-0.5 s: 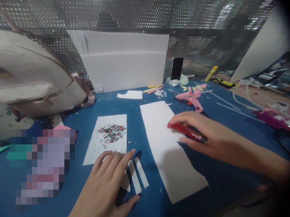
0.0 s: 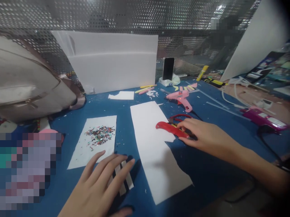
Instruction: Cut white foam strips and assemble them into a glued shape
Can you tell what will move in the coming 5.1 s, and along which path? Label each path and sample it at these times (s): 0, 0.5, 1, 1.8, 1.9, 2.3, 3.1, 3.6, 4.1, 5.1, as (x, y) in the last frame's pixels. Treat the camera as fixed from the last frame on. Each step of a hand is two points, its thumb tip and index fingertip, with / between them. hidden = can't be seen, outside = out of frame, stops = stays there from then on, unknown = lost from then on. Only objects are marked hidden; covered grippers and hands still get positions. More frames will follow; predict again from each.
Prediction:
red utility knife: (177, 132) (180, 130) (223, 131) (202, 129) (198, 130) (198, 127) (181, 121) (167, 113) (159, 107) (150, 96)
large notched white foam sheet: (155, 148) (155, 148) (155, 148) (151, 150) (149, 149) (151, 152) (148, 150) (148, 150) (148, 156) (150, 161)
white pen with green tip: hidden hidden hidden (154, 112) (154, 112) (154, 112) hidden hidden hidden (133, 102)
long tapered white foam scrap: hidden hidden hidden (153, 106) (153, 106) (153, 106) (153, 106) (149, 106) (142, 98) (140, 97)
left hand: (128, 198)/(134, 163) (141, 199)/(146, 181) (141, 203)/(154, 189) (153, 206)/(158, 197) (153, 204)/(157, 197) (134, 161)/(151, 148) (140, 131)/(146, 125) (131, 126)/(135, 116) (131, 123)/(134, 114) (138, 124)/(141, 118)
right hand: (181, 137)/(179, 132) (185, 137)/(182, 134) (193, 128)/(195, 121) (180, 129)/(176, 129) (178, 131)/(174, 131) (176, 125)/(176, 125) (171, 116)/(169, 119) (157, 111)/(156, 112) (150, 105)/(149, 105) (140, 94)/(141, 95)

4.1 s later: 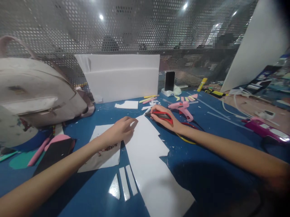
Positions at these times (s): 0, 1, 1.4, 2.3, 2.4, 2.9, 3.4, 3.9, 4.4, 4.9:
red utility knife: (162, 116) (153, 106) (171, 116) (187, 133) (190, 135) (190, 145) (190, 153) (191, 164) (191, 161) (190, 167)
left hand: (135, 131)/(138, 122) (142, 132)/(145, 126) (141, 133)/(143, 124) (142, 140)/(151, 135) (141, 140)/(151, 135) (141, 140)/(151, 135) (140, 140)/(151, 135) (145, 133)/(148, 131) (151, 130)/(150, 126) (150, 129)/(150, 124)
right hand: (153, 115)/(152, 115) (144, 104)/(145, 105) (156, 118)/(157, 118) (171, 135)/(169, 133) (171, 134)/(170, 134) (170, 141)/(171, 142) (167, 147)/(169, 147) (175, 159)/(179, 163) (171, 151)/(169, 158) (169, 154)/(176, 166)

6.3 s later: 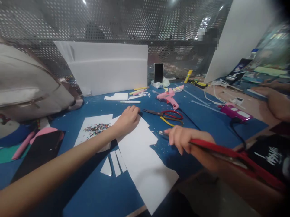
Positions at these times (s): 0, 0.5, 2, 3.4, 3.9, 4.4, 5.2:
red utility knife: (222, 154) (165, 105) (156, 105) (159, 107) (164, 106) (170, 102) (172, 114)
large notched white foam sheet: (141, 152) (141, 152) (138, 144) (137, 145) (138, 146) (139, 150) (139, 150)
left hand: (142, 118)/(141, 112) (139, 125)/(141, 119) (129, 142)/(138, 133) (127, 140)/(137, 133) (127, 140)/(138, 133) (133, 135)/(138, 134) (150, 126)/(151, 129)
right hand: (185, 143)/(190, 157) (155, 115)/(153, 107) (147, 122)/(148, 119) (147, 124)/(149, 123) (150, 122)/(153, 121) (152, 114)/(156, 114) (155, 116)/(153, 117)

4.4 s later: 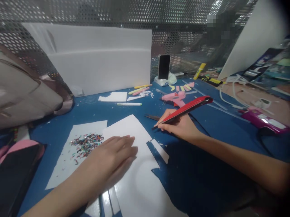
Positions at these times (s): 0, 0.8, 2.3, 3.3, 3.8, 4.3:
red utility knife: (184, 112) (189, 132) (158, 149) stops
short white foam strip: (160, 151) (163, 155) (111, 178) (108, 181) (107, 178) (107, 182)
left hand: (131, 157)/(138, 152) (154, 149)/(155, 152) (108, 179)/(104, 165) (104, 174)/(101, 157) (106, 170)/(105, 159) (108, 178)/(108, 155)
right hand: (157, 126)/(162, 126) (161, 128)/(158, 129) (106, 175)/(113, 180) (106, 164)/(103, 166) (112, 158)/(111, 160) (109, 164)/(108, 164)

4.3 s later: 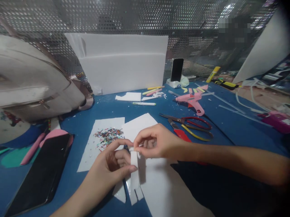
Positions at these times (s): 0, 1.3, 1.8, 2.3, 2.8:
large notched white foam sheet: (156, 165) (156, 165) (156, 165) (152, 149) (150, 145)
short white foam strip: (135, 169) (130, 159) (128, 150) (129, 153) (127, 151)
left hand: (136, 165)/(131, 146) (129, 159)/(130, 152) (129, 155)/(127, 146) (123, 147)/(125, 145) (122, 150)/(127, 148)
right hand: (137, 153)/(135, 153) (152, 94)/(148, 94) (144, 169)/(134, 133) (151, 204)/(135, 169) outside/(138, 167)

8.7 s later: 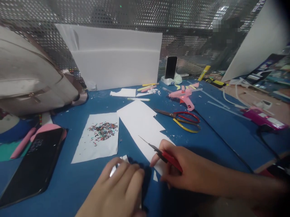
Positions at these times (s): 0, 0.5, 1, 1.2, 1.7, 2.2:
red utility knife: (167, 157) (168, 154) (197, 133) (202, 137) (217, 139) (219, 136)
left hand: (143, 190)/(144, 176) (145, 176)/(138, 153) (152, 187)/(150, 168) (159, 186)/(157, 171) (155, 165)/(153, 179) (162, 102)/(161, 104)
right hand: (163, 181)/(157, 164) (160, 174)/(156, 163) (180, 146)/(183, 146) (184, 147)/(190, 150) (195, 149)/(206, 151) (198, 143)/(207, 147)

